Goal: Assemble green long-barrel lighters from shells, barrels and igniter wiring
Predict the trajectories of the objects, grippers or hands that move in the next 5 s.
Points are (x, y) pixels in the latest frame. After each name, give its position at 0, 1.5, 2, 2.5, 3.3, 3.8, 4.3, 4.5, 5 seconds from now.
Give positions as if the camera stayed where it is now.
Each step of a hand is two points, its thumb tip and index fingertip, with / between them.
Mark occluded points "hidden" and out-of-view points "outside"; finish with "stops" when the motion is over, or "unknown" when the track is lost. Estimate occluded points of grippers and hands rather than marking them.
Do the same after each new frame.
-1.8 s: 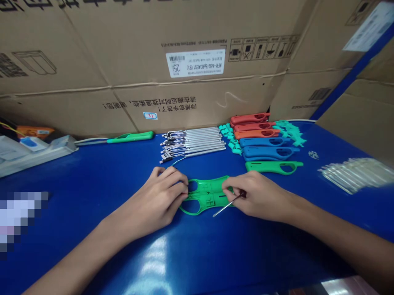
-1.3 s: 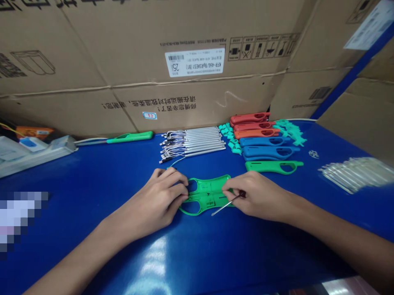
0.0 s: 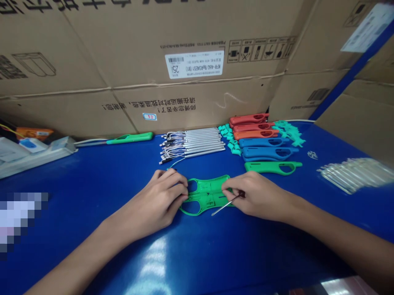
right hand: (238, 195)/(238, 201) (238, 195)/(238, 201) (236, 194)/(232, 199) (235, 193)/(231, 199) (233, 193)/(231, 200) (235, 194)/(235, 200) (239, 196)/(239, 203) (240, 196)/(239, 204) (236, 195)/(236, 202)

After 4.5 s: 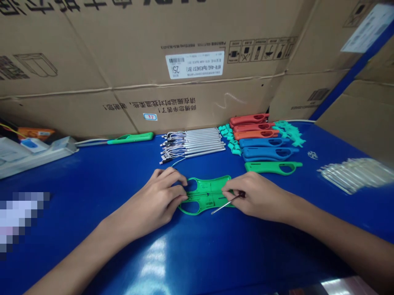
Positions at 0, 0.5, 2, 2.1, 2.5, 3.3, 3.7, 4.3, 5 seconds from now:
small screwdriver: (237, 196) (238, 197) (237, 196) (237, 196) (237, 196) (238, 166) (239, 173) (235, 175) (235, 175)
left hand: (185, 194)/(185, 203) (186, 193)/(186, 199) (186, 193)/(185, 200) (186, 194)/(185, 200) (187, 193)/(188, 196) (166, 173)/(168, 172) (170, 176)/(167, 174) (169, 174)/(166, 175) (170, 175)/(170, 176)
right hand: (240, 196)/(239, 203) (236, 195)/(236, 202) (238, 196)/(236, 202) (238, 196)/(236, 202) (234, 193)/(231, 201) (237, 168)/(232, 167) (236, 175)/(232, 175) (245, 162)/(241, 166) (291, 133)/(293, 128)

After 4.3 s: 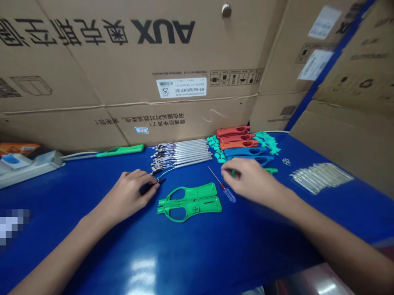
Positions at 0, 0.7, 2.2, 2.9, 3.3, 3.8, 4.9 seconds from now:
left hand: (159, 185)/(157, 186) (160, 186)/(160, 188) (193, 218)/(190, 214) (189, 212)/(192, 210) (181, 207)/(183, 203) (178, 204)/(183, 207) (173, 205)/(176, 210)
right hand: (228, 171)/(225, 175) (268, 144)/(270, 139) (196, 211)/(200, 213) (198, 210)/(190, 207) (199, 206)/(198, 213) (199, 206)/(198, 211) (196, 207)/(195, 213)

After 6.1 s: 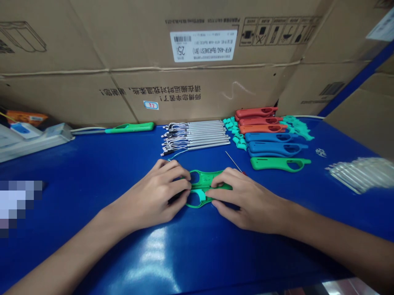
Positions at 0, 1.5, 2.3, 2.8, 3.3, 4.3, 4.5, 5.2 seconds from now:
left hand: (189, 189)/(190, 196) (186, 189)/(188, 196) (196, 197)/(192, 193) (196, 198)/(196, 195) (198, 199)/(200, 196) (199, 201)/(198, 200) (198, 203)/(198, 201) (181, 177)/(186, 175)
right hand: (214, 200)/(207, 203) (215, 202)/(202, 199) (217, 201)/(201, 201) (218, 202)/(203, 201) (215, 203)/(204, 196) (216, 206)/(213, 206) (216, 210)/(214, 209) (220, 203)/(212, 193)

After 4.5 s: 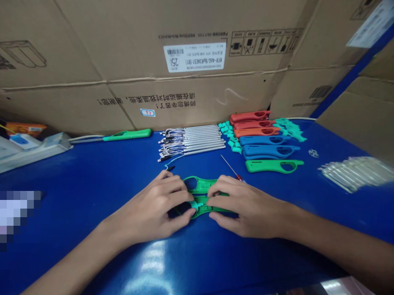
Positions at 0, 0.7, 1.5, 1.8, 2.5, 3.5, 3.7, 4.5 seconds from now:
metal barrel with igniter wiring: (193, 152) (193, 152) (193, 154) (195, 159) (193, 172) (207, 192) (207, 186) (191, 196)
left hand: (194, 208)/(194, 206) (177, 183)/(182, 180) (169, 170)/(168, 168) (166, 167)/(168, 166) (157, 181)/(170, 176) (211, 247)/(210, 219) (185, 267)/(206, 207) (189, 200)/(194, 198)
right hand: (211, 215)/(210, 213) (215, 207)/(208, 198) (216, 202)/(208, 198) (219, 192)/(212, 189) (219, 183)/(210, 168) (204, 214)/(202, 217) (208, 206)/(203, 211) (208, 203)/(204, 202)

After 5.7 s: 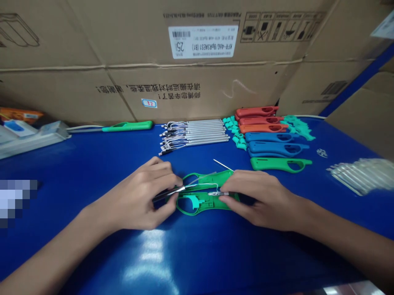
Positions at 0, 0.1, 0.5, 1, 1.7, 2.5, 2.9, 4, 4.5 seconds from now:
metal barrel with igniter wiring: (174, 191) (172, 193) (170, 197) stops
left hand: (177, 194)/(181, 194) (175, 196)/(180, 196) (172, 199)/(177, 201) (171, 201)/(173, 204) (181, 202)/(186, 197) (187, 198)/(195, 198) (194, 207)/(196, 201) (193, 206)/(190, 199) (193, 205)/(191, 198)
right hand: (224, 197)/(222, 201) (223, 201)/(221, 203) (219, 212)/(219, 210) (213, 219)/(220, 216) (209, 225)/(216, 220) (210, 219)/(216, 219) (218, 209)/(215, 215) (217, 205)/(211, 211) (217, 204)/(210, 210)

